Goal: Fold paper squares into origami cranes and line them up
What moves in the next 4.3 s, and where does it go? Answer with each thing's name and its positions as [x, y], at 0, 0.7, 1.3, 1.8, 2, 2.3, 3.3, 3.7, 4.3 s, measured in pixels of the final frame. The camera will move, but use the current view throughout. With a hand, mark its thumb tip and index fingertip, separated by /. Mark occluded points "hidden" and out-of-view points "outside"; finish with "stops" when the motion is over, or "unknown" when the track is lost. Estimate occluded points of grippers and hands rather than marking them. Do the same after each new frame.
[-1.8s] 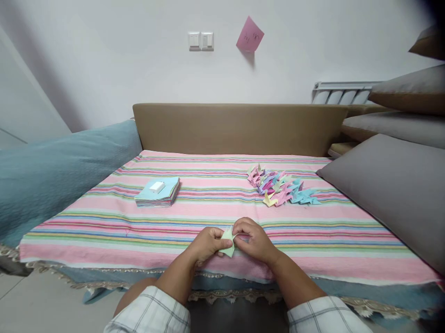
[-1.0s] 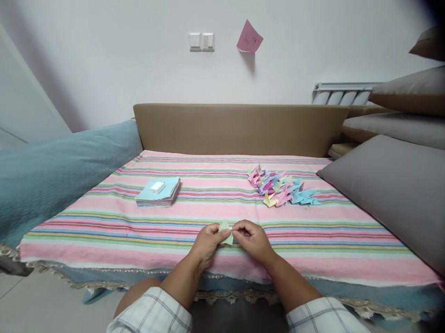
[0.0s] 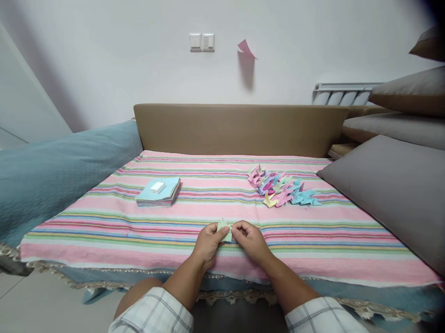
light green paper crane: [225, 230] [222, 229] [229, 222] [233, 228] [234, 230] [232, 226] [227, 227] [231, 225] [231, 225]
left hand: [231, 227]/[229, 228] [229, 227]/[227, 229] [230, 228]/[222, 220] [232, 232]/[225, 230] [231, 231]/[226, 230] [232, 233]/[226, 227] [224, 225]/[224, 227] [228, 225]/[227, 234] [227, 227]/[230, 232]
right hand: [232, 230]/[233, 234] [225, 236]/[227, 238] [231, 226]/[234, 229] [241, 220]/[238, 225] [238, 224]/[237, 228] [236, 225]/[237, 228] [232, 229]/[232, 234] [237, 224]/[238, 225] [236, 222]/[235, 226]

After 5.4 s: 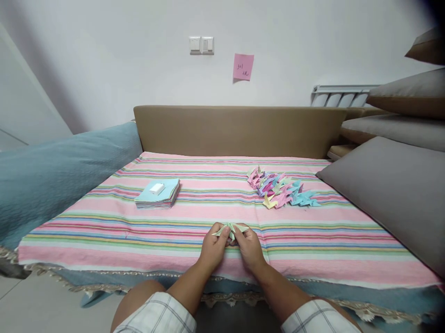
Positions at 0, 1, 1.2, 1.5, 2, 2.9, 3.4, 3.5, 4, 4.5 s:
light green paper crane: [231, 231] [231, 233] [230, 232] [229, 231] [229, 230] [228, 228] [228, 226] stops
left hand: [230, 227]/[228, 236] [229, 227]/[229, 239] [228, 225]/[229, 236] [222, 222]/[231, 228] [223, 220]/[233, 227] [221, 220]/[225, 221] [221, 219]/[223, 222] [219, 219]/[220, 223] [216, 218]/[216, 226] [219, 221]/[220, 231]
right hand: [233, 226]/[231, 232] [231, 226]/[231, 232] [231, 225]/[231, 234] [234, 221]/[232, 231] [236, 221]/[233, 232] [238, 219]/[238, 227] [243, 218]/[245, 220] [243, 217]/[245, 219] [245, 217]/[247, 215] [235, 221]/[237, 219]

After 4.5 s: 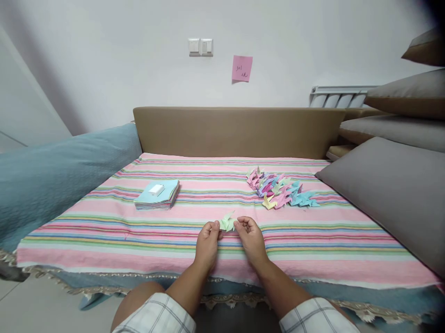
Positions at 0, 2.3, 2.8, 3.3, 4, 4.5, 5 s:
light green paper crane: [227, 224] hidden [286, 179] stops

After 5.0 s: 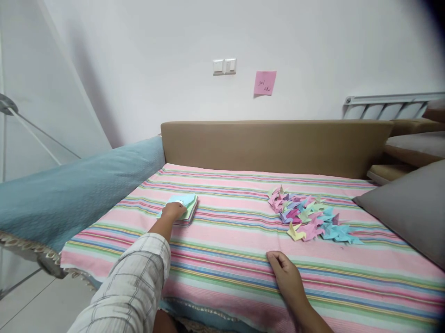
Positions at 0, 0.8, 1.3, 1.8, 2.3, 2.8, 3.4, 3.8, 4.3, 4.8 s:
light blue paper square: [184, 202] [194, 204] [217, 202] [252, 252] [252, 267] [251, 269] [252, 266] [248, 257] stops
left hand: [184, 211]/[183, 211] [184, 205]/[182, 208] [215, 206]/[216, 211] [238, 244]/[233, 250] [239, 279]/[241, 267] [237, 297]/[243, 270] [226, 269]/[232, 269] [223, 266]/[219, 269] [224, 260]/[219, 264] [246, 284]/[253, 276]
right hand: [268, 254]/[267, 259] [267, 255]/[266, 260] [270, 250]/[267, 252] [280, 246]/[283, 235] [273, 257]/[269, 250] [277, 293]/[264, 268] [277, 274]/[266, 265] [273, 274]/[273, 278] [272, 267]/[278, 279] [271, 269]/[271, 262]

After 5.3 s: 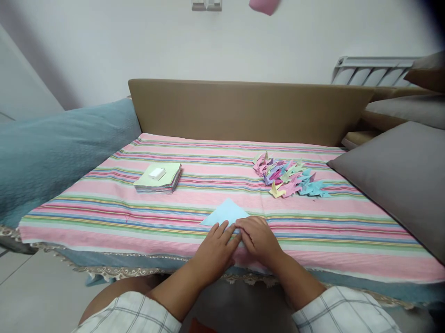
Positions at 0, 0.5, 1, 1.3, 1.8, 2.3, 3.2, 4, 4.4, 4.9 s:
left hand: [233, 262]/[242, 235] [232, 262]/[243, 237] [232, 263]/[243, 237] [232, 262]/[243, 237] [229, 265]/[243, 236] [231, 267]/[243, 236] [233, 260]/[241, 237] [212, 223]/[207, 230] [213, 224]/[208, 228] [212, 224]/[208, 226]
right hand: [243, 230]/[234, 226] [252, 227]/[245, 228] [269, 219]/[265, 220] [249, 233]/[237, 230] [245, 233]/[235, 231] [244, 227]/[240, 222] [245, 218]/[245, 204] [245, 219]/[244, 211] stops

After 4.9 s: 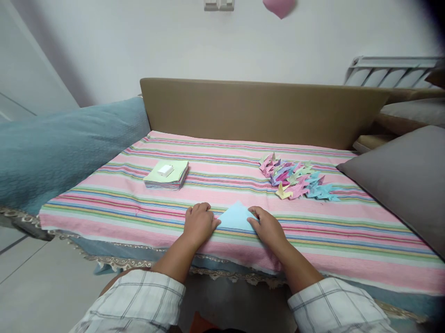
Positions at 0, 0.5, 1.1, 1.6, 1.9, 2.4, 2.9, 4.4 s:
left hand: [218, 221]/[214, 223] [218, 223]/[213, 222] [217, 222]/[216, 220] [217, 224]/[224, 229] [218, 229]/[224, 229] [198, 224]/[204, 224] [223, 238]/[227, 239] [218, 227]/[217, 217]
right hand: [250, 218]/[248, 210] [245, 227]/[236, 227] [236, 235]/[225, 229] [236, 233]/[227, 228] [237, 233]/[226, 228] [239, 233]/[227, 229] [241, 232]/[231, 229] [261, 229]/[259, 220]

